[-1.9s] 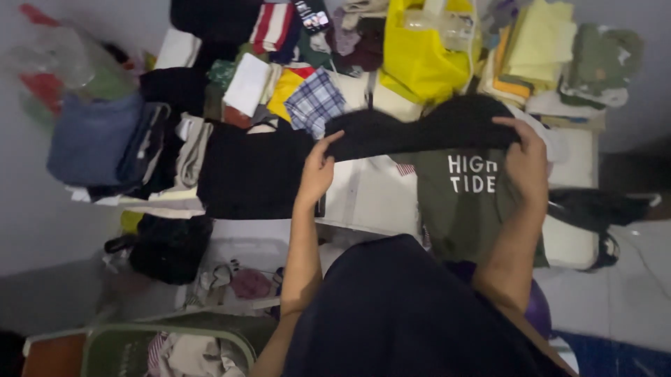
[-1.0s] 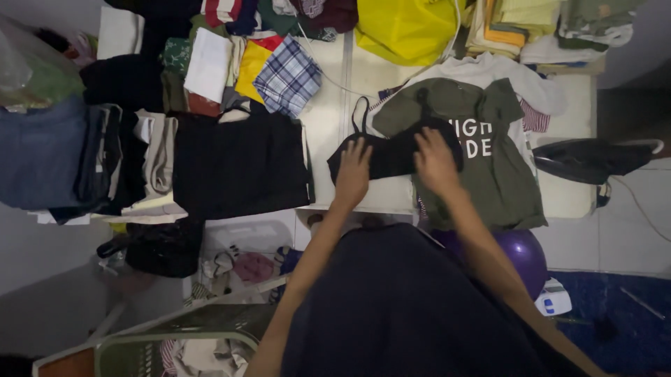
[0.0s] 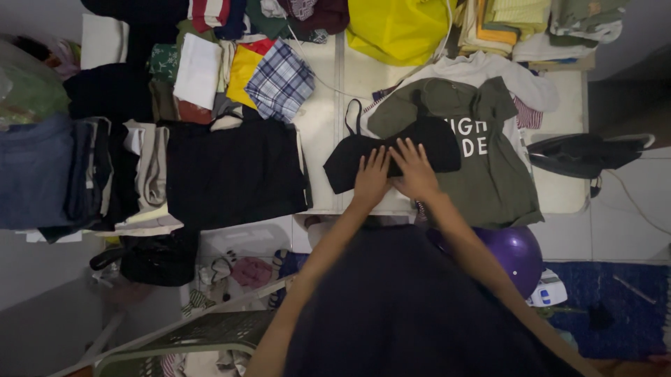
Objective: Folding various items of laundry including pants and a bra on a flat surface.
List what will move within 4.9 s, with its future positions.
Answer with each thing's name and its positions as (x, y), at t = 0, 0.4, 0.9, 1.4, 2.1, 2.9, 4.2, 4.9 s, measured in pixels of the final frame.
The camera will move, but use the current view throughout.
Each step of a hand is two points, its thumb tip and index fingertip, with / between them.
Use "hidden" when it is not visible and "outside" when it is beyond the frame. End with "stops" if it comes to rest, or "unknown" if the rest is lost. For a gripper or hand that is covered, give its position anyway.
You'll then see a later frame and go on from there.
black bra: (390, 153) (390, 154) (389, 156) (385, 146) (385, 142) (371, 116) (380, 96) (370, 101)
left hand: (395, 181)/(391, 151) (384, 169)/(380, 154) (385, 170)/(380, 151) (380, 157)/(373, 149) (382, 149)/(378, 145) (353, 127)/(356, 114) (338, 125)/(342, 120) (335, 132)/(356, 131)
right hand: (392, 184)/(393, 146) (390, 174)/(394, 145) (398, 159)/(396, 141) (401, 156)/(392, 137) (384, 149)/(390, 136) (385, 126)/(372, 92) (412, 87)/(393, 77) (396, 87)/(378, 76)

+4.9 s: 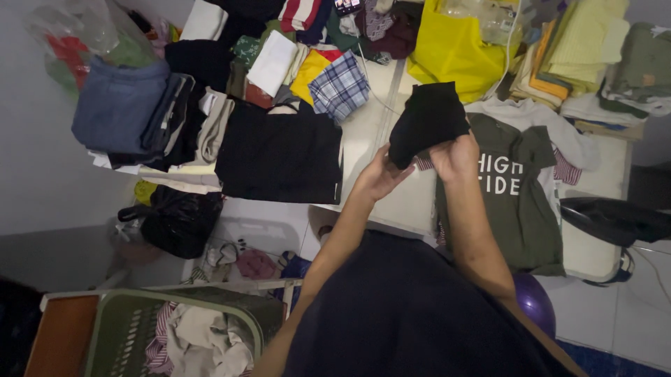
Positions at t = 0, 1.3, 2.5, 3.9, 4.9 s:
black bra: (428, 120) (436, 124) (423, 122) (401, 128) (401, 151)
left hand: (386, 143)/(406, 147) (390, 147)/(402, 147) (401, 155)/(409, 155) (412, 156)/(412, 137) (375, 146)/(390, 140)
right hand: (459, 110)/(444, 97) (462, 110)/(464, 91) (456, 117)/(449, 98) (413, 128)/(406, 115) (425, 131)/(416, 136)

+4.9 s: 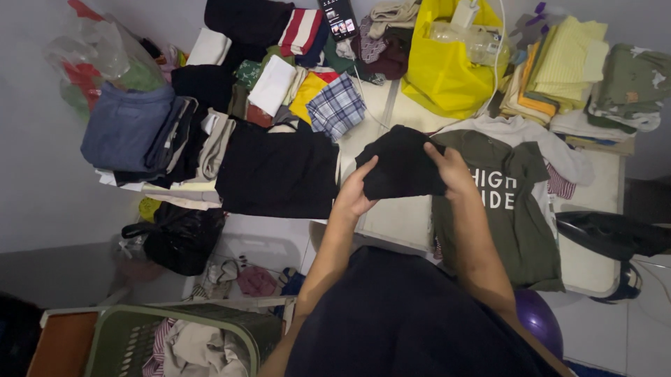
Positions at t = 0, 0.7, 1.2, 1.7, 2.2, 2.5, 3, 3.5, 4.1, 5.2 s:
black bra: (402, 164) (395, 175) (410, 195) (410, 205) (405, 181) (389, 169) (369, 154) (376, 145) (380, 153) (380, 170)
left hand: (376, 159)/(390, 153) (361, 163)/(379, 159) (383, 180)/(400, 187) (387, 188)/(399, 196) (381, 171)/(398, 169) (366, 161)/(388, 153) (357, 155)/(373, 141) (361, 154)/(372, 129) (378, 153)/(356, 132) (373, 159)/(378, 154)
right hand: (425, 145)/(417, 150) (434, 148)/(414, 158) (430, 155)/(421, 151) (443, 150)/(439, 147) (440, 141)/(438, 136) (413, 148)/(410, 137) (383, 162)/(379, 140) (369, 178)/(373, 149) (389, 158)/(381, 164) (390, 157)/(389, 158)

